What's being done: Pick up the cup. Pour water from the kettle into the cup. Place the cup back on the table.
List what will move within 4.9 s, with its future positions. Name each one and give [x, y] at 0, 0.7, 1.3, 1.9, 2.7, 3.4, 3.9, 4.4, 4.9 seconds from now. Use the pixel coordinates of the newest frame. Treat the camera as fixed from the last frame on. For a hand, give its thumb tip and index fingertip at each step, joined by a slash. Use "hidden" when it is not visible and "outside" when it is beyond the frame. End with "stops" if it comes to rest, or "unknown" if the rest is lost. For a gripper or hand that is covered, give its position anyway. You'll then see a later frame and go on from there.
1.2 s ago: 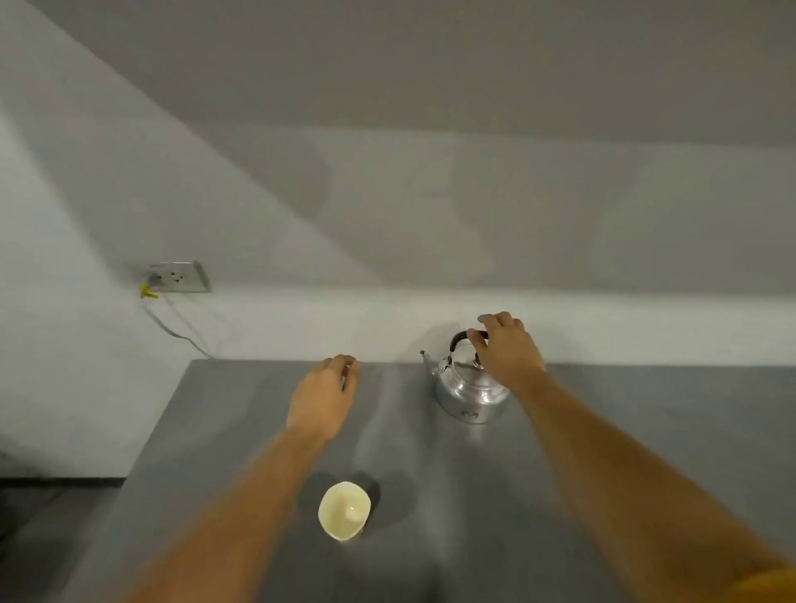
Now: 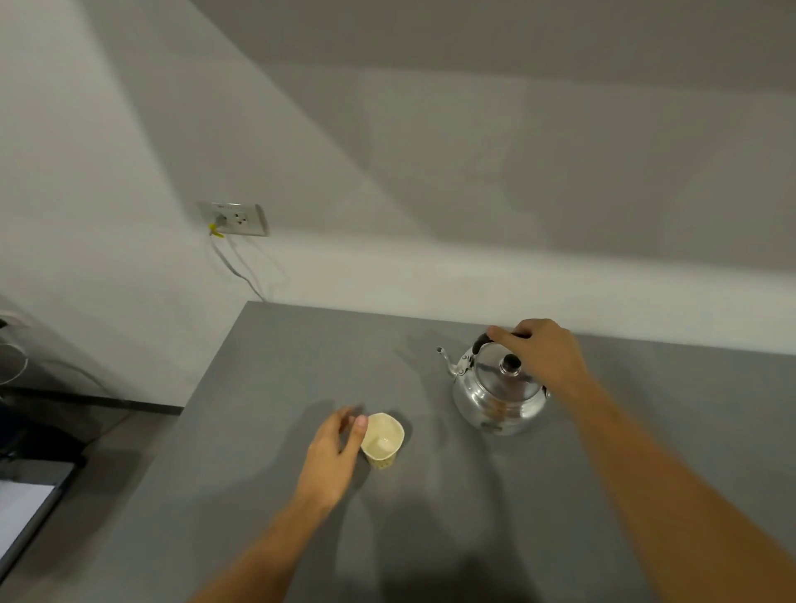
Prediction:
silver metal kettle with black handle: [499, 390] [471, 441] [474, 429] [480, 413] [481, 406] [480, 404] [479, 403] [481, 404] [471, 436]
left hand: [362, 419]/[358, 409] [401, 465]/[381, 432] stops
right hand: [490, 327]/[512, 352] [436, 381]/[473, 398] [410, 393]/[440, 400] [397, 395]/[425, 398] [398, 393]/[422, 396] [395, 394]/[419, 396] [393, 399]/[419, 403] [395, 400]/[420, 406] [416, 393]/[449, 398]

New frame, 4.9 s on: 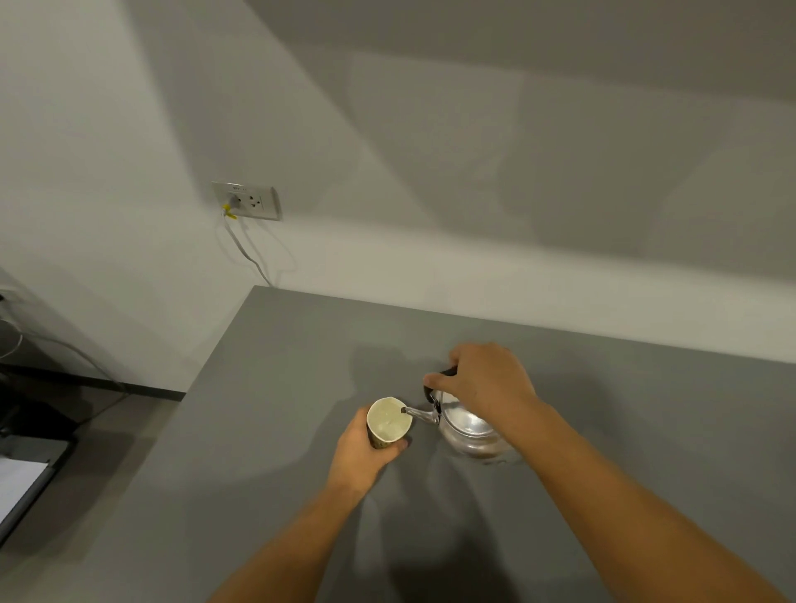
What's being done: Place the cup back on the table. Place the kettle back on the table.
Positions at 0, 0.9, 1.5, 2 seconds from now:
silver metal kettle with black handle: [480, 420] [510, 382] [509, 324] [513, 325]
left hand: [410, 446]/[389, 416] [386, 346]/[379, 346] [413, 287]/[409, 292] [418, 292]/[413, 296]
right hand: [429, 376]/[461, 382] [495, 314]/[521, 340] [504, 273]/[521, 294] [507, 269]/[523, 289]

